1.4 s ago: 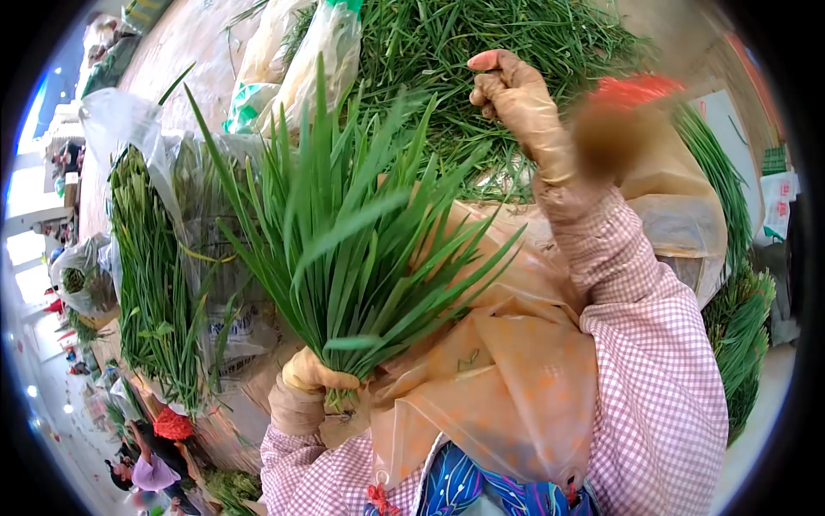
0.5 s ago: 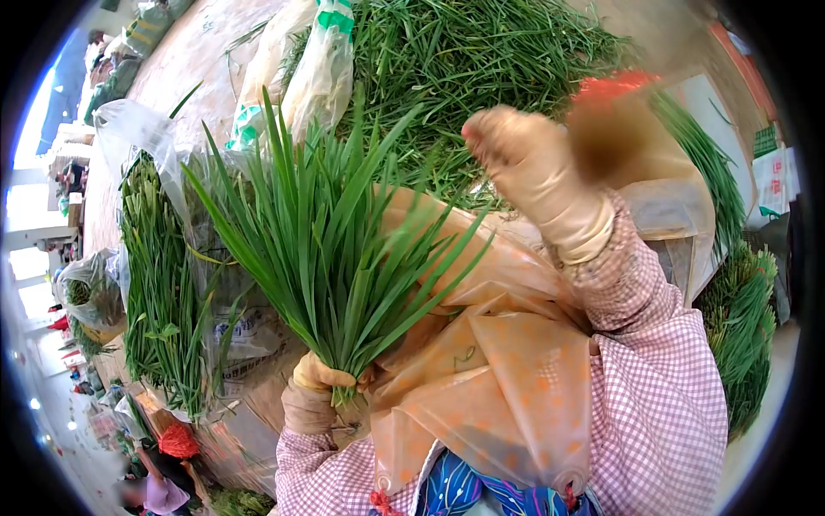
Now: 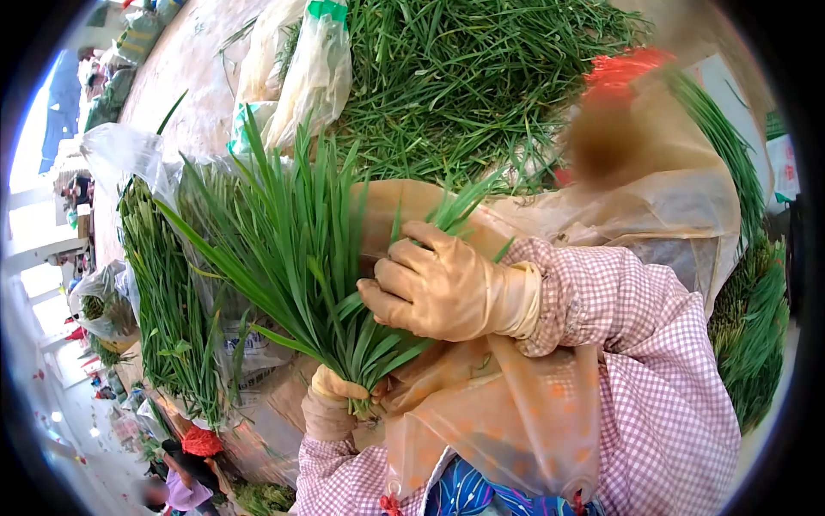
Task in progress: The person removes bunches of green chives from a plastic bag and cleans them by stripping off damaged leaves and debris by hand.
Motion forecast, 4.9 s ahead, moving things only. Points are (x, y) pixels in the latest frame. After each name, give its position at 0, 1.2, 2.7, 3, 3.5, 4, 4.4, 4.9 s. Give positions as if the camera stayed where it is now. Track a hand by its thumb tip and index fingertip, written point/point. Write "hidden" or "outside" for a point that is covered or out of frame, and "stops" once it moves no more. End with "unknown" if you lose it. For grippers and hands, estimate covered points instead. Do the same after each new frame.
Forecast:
bunch of green chives: (316, 273) (428, 237) (444, 240) (444, 245) (444, 240) (454, 248) (456, 257) (454, 260)
left hand: (375, 389)/(388, 348) (383, 360)/(353, 310) (377, 350)/(347, 309) (375, 352)/(348, 311) (384, 347)/(347, 309) (393, 348)/(345, 309) (381, 351)/(349, 309) (374, 349)/(352, 306)
right hand: (393, 313)/(369, 287) (645, 38)/(624, 28) (610, 132)/(592, 142) (527, 221)/(531, 222) (627, 93)/(612, 88) (586, 83)/(579, 86) (469, 135)/(473, 110) (463, 113)/(471, 108)

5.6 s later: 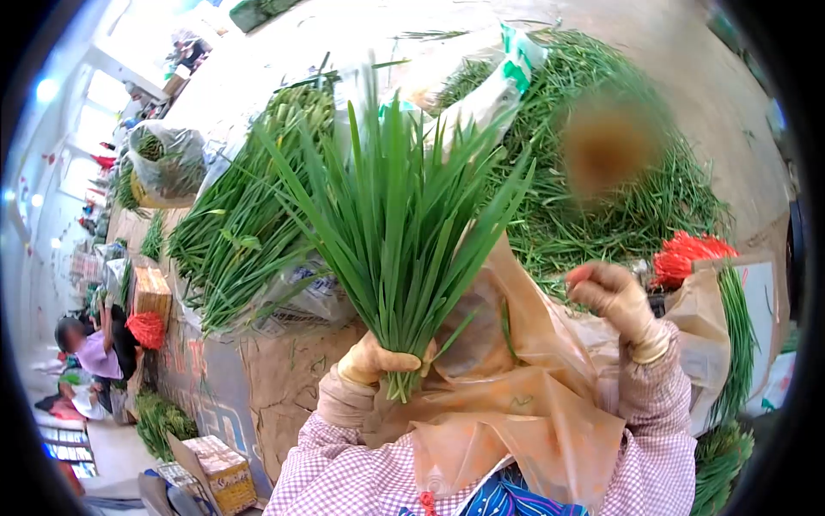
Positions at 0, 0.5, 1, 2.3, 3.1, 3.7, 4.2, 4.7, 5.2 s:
bunch of green chives: (400, 232) (417, 217) (447, 253) (448, 243) (454, 266) (452, 269) (462, 261) (467, 259) (474, 267)
left hand: (418, 365)/(430, 336) (443, 377)/(464, 325) (442, 370)/(475, 332) (444, 390)/(469, 349) (438, 391)/(460, 359) (436, 389)/(463, 357) (424, 395)/(456, 364) (432, 397)/(464, 368) (438, 398)/(474, 366)
right hand: (575, 293)/(569, 278) (417, 341)/(410, 292) (450, 343)/(442, 313) (467, 340)/(453, 303) (516, 294)/(522, 258) (496, 266)/(504, 251) (678, 211)/(671, 203) (647, 233)/(636, 221) (641, 193)/(639, 196)

